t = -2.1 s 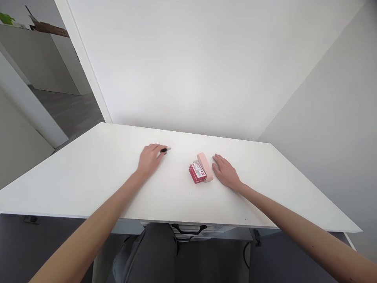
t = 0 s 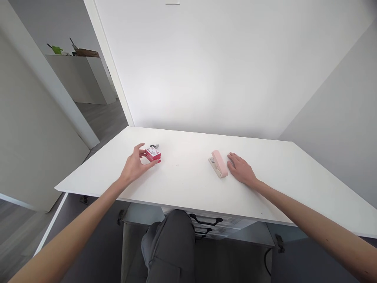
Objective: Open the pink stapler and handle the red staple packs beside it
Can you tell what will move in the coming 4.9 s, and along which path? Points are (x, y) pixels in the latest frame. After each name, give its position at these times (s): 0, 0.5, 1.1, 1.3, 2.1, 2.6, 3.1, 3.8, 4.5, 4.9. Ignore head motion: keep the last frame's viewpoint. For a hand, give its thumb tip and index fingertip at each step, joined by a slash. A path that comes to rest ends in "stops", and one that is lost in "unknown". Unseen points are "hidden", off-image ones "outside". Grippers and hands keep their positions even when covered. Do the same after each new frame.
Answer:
pink stapler: (219, 164) (219, 164) (219, 164) (219, 164) (219, 164) (208, 161) (199, 159) (206, 155) stops
red and white staple box: (153, 152) (138, 157) (133, 161) (135, 164) stops
red and white staple box: (152, 156) (142, 160) stops
left hand: (159, 162)/(145, 145) (148, 163)/(131, 146) (145, 163)/(130, 146) (141, 166)/(127, 148) (172, 171)/(174, 163) (195, 163)/(196, 159) (195, 162)/(193, 164) (205, 163)/(203, 159) (204, 163)/(202, 163) (203, 160)/(201, 159)
right hand: (229, 162)/(226, 156) (230, 162)/(227, 157) (230, 162)/(227, 157) (230, 162)/(227, 157) (229, 160)/(225, 160) (208, 164)/(204, 158) (198, 161)/(199, 159) (206, 155)/(202, 154) stops

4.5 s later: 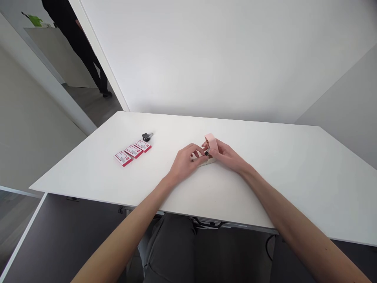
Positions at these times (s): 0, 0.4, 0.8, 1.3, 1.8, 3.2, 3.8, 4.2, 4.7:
pink stapler: (210, 149) (211, 149) (210, 149) (209, 152) (208, 152) (148, 134) stops
red and white staple box: (143, 145) (143, 145) (143, 145) (143, 145) (143, 145) (143, 145) (143, 145) (147, 147) (151, 148)
small strip of staples: hidden hidden hidden (185, 142) (159, 139) hidden (166, 146) (168, 147) (173, 142)
left hand: (207, 157)/(204, 157) (206, 154)/(203, 153) (205, 153)/(202, 151) (185, 143)/(183, 142) (158, 140)/(157, 138) (161, 144)/(163, 139) (166, 145)/(162, 137) (156, 142)/(152, 137) (154, 148)/(145, 138)
right hand: (209, 149)/(204, 148) (208, 149)/(203, 147) (207, 150)/(203, 150) (207, 151)/(204, 150) (206, 152)/(204, 152) (168, 143)/(176, 124) (165, 152)/(163, 146) (165, 149)/(166, 145) (170, 143)/(172, 141)

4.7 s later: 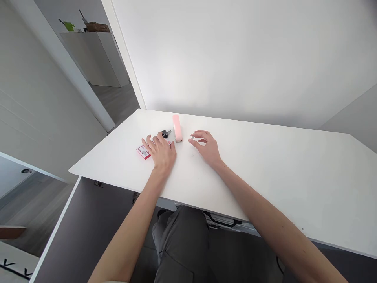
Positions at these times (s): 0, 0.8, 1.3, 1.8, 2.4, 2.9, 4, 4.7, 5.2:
red and white staple box: (168, 143) (190, 148) (191, 152) (187, 149) (186, 147) (183, 144) (190, 147) (164, 137) (163, 142)
left hand: (173, 143)/(166, 133) (197, 157)/(184, 139) (188, 145)/(184, 144) (181, 140)/(180, 146) (182, 141)/(177, 141) (176, 140)/(172, 139) (192, 151)/(192, 140) (173, 143)/(156, 125) (169, 145)/(157, 130)
right hand: (190, 139)/(191, 137) (199, 151)/(195, 149) (200, 147)/(195, 147) (200, 145)/(197, 143) (193, 153)/(194, 150) (201, 142)/(199, 144) (198, 148)/(195, 145) (200, 143)/(198, 145) (199, 144)/(197, 146)

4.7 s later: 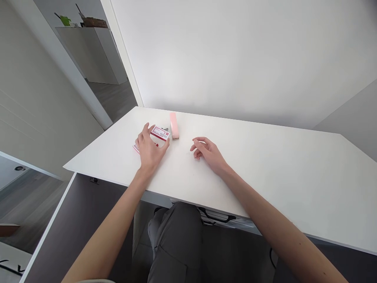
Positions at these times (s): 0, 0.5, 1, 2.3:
left hand: (169, 140)/(152, 122) (165, 143)/(153, 127) (162, 142)/(153, 130) (168, 165)/(165, 168)
right hand: (195, 141)/(193, 143) (194, 141)/(192, 143) (194, 142)/(192, 143) (232, 177)/(227, 178)

